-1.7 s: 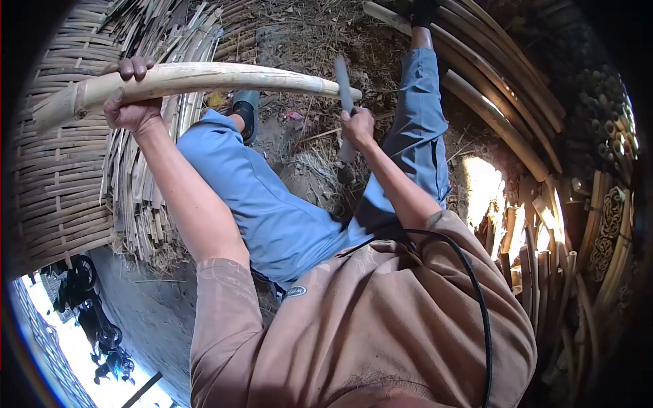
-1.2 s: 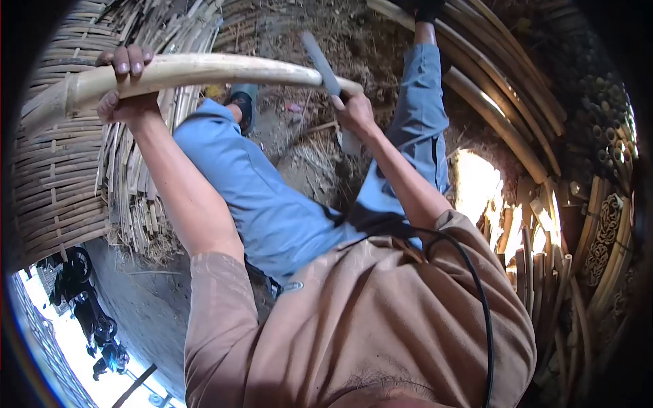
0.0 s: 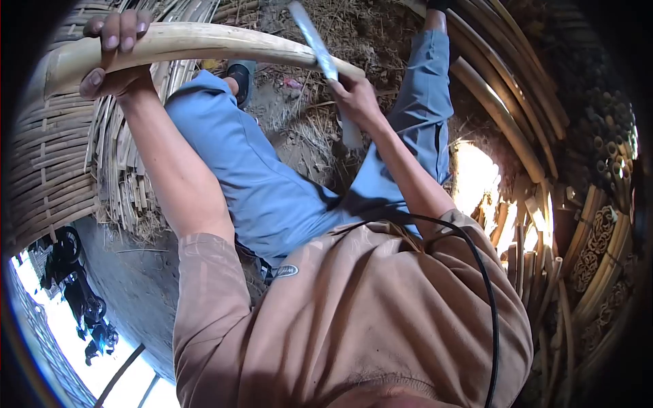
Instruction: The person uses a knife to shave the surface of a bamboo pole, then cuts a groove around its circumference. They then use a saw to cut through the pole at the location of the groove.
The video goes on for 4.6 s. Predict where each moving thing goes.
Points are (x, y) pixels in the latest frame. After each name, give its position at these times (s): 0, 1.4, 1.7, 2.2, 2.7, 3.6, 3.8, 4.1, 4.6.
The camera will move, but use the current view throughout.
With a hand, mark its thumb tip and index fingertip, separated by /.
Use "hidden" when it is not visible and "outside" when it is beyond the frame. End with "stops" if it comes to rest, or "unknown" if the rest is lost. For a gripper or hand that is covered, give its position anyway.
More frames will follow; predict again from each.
long knife with pale handle: (326, 64) (350, 74) (332, 62) (349, 71) (336, 61) (326, 56) (344, 65) (310, 45) (350, 75)
left hand: (92, 83)/(95, 30) (93, 78)/(99, 26) (92, 68)/(100, 19) (93, 61)/(100, 20) (99, 54)/(106, 16) (103, 39)/(116, 17) (102, 39)/(115, 16) (107, 22)/(112, 18) (93, 29)/(83, 44)
right hand: (330, 82)/(331, 80) (347, 88)/(350, 88) (333, 82)/(336, 76) (346, 84)/(349, 84) (334, 77)/(339, 74) (327, 74)/(332, 70) (342, 76)/(345, 78) (315, 65)/(320, 61) (349, 92)/(352, 92)

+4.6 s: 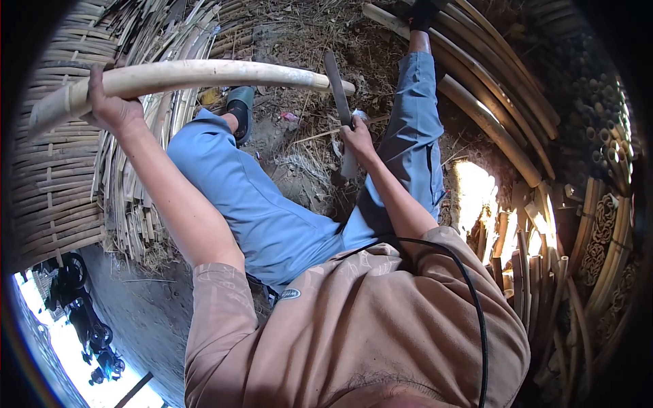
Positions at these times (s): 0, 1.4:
pale bamboo pole: (216, 72) (203, 83)
long knife with pale handle: (342, 105) (333, 95)
left hand: (101, 66)/(91, 78) (102, 100)/(96, 83)
right hand: (342, 122)/(346, 122) (330, 106)/(331, 114)

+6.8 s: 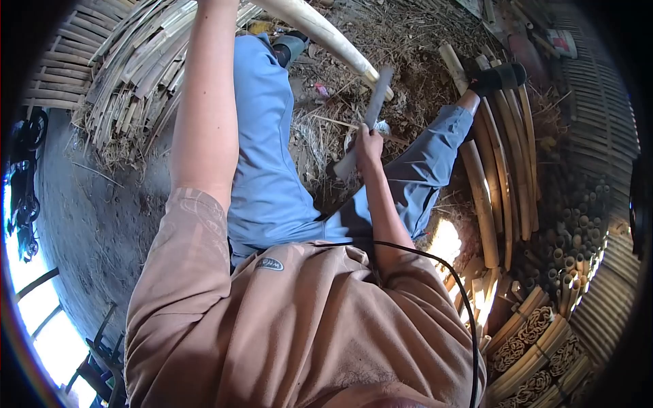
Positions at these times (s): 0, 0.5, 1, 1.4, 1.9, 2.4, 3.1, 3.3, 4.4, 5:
pale bamboo pole: hidden hidden hidden (300, 18) (314, 23) (320, 21) (309, 17) (313, 19) (314, 10) (309, 5)
long knife with pale handle: hidden hidden hidden (352, 101) (372, 112) (379, 117) (383, 120) (361, 98) (380, 111) (381, 107)

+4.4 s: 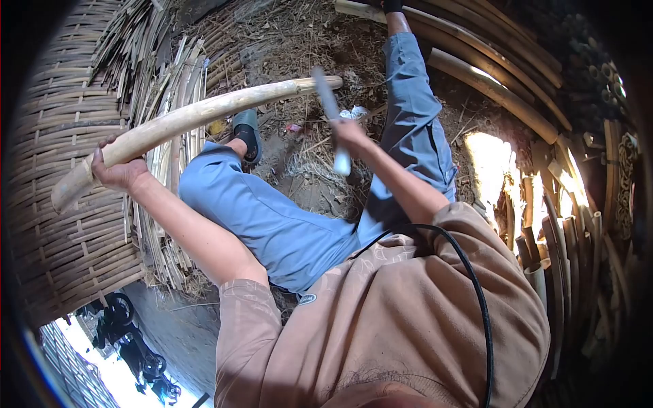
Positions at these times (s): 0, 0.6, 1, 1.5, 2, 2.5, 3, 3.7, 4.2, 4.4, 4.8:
pale bamboo pole: (202, 112) (197, 112) (194, 114) (193, 112) (198, 119) (200, 117) (193, 121) (187, 131) (182, 142) stops
long knife with pale handle: (331, 109) (320, 111) (317, 125) (320, 122) (337, 105) (316, 106) (305, 111) (316, 105) (299, 104) (295, 107) (307, 105)
left hand: (97, 152)/(103, 143) (99, 142)/(102, 166) (98, 140)/(102, 173) (97, 136)/(99, 175) (100, 157)/(107, 163) (103, 155)/(103, 178) (103, 159)/(103, 188) (104, 166)/(105, 194) (108, 177)/(109, 199) stops
right hand: (329, 121)/(332, 130) (320, 133)/(327, 129) (316, 133)/(319, 128) (320, 131)/(324, 127) (338, 121)/(340, 117) (317, 118)/(321, 129) (310, 120)/(312, 130) (315, 116)/(319, 123) (297, 117)/(303, 125) (300, 118)/(305, 126) (306, 118)/(309, 125)

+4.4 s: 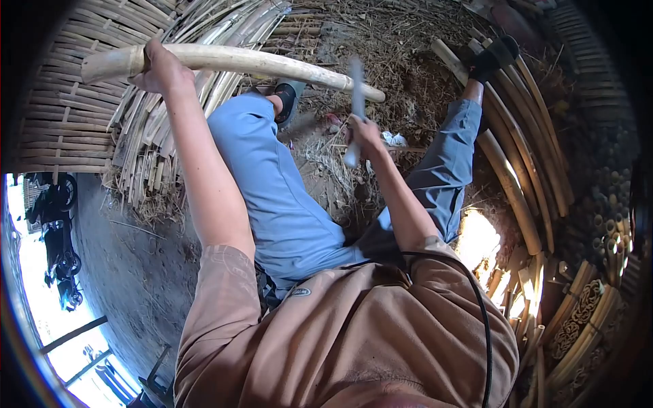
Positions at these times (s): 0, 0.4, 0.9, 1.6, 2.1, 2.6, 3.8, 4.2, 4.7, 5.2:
pale bamboo pole: (250, 61) (249, 61) (244, 61) (236, 63) (242, 60) (245, 61) (246, 63) (246, 68) (261, 60) (242, 35)
long knife with pale handle: (358, 104) (367, 109) (349, 103) (369, 114) (356, 102) (341, 95) (369, 115) (348, 101) (308, 80) (396, 147)
left hand: (156, 42)/(134, 69) (157, 40)/(133, 70) (154, 38)/(129, 67) (155, 42)/(127, 67) (156, 39)/(140, 56) (157, 38)/(149, 42) (157, 43)/(132, 76) (154, 52)/(134, 92) (160, 35)/(131, 69) (180, 7)/(173, 4)
right hand: (356, 117)/(355, 125) (360, 119)/(357, 127) (346, 113)/(344, 123) (357, 118)/(356, 127) (352, 115)/(352, 124) (344, 113)/(345, 123) (360, 126)/(361, 132) (339, 116)/(338, 123) (313, 106)/(312, 110) (390, 158)/(390, 164)

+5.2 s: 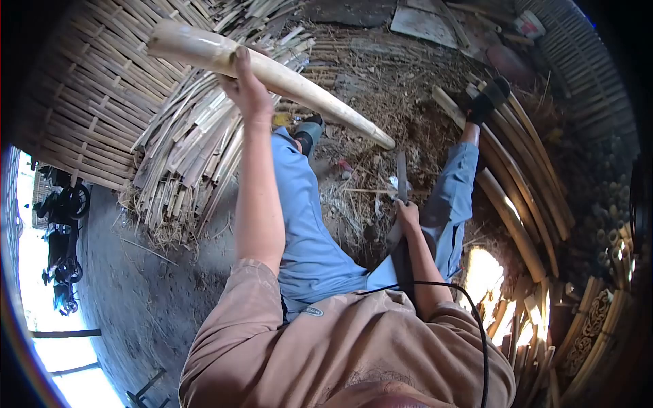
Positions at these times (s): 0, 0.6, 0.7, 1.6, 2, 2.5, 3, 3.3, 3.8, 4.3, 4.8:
pale bamboo pole: (288, 84) (296, 69) (302, 63) (314, 88) (320, 95) (332, 98) (561, 97) (572, 200) (544, 212) (540, 186) (580, 223)
long knife with pale handle: (402, 190) (404, 191) (404, 190) (407, 163) (534, 153) (393, 167) (440, 191) (456, 196) (487, 197) (502, 179) (573, 181)
left hand: (240, 51)/(228, 46) (232, 47)/(242, 32) (256, 38)/(248, 27) (267, 41)/(236, 40) (263, 43)/(239, 46) (261, 44)/(235, 50) (500, 4)/(504, 14) (536, 52)/(541, 57) (434, 58)/(436, 59) (403, 49)/(410, 48) (408, 50)/(415, 50)
right hand: (396, 200)/(396, 206) (399, 201)/(399, 206) (398, 201)/(398, 206) (411, 181)/(414, 175) (504, 138)/(519, 140) (387, 188)/(395, 188) (425, 204)/(430, 209) (444, 212)/(451, 211) (478, 208)/(477, 208) (495, 186)/(496, 186) (560, 191)/(561, 190)

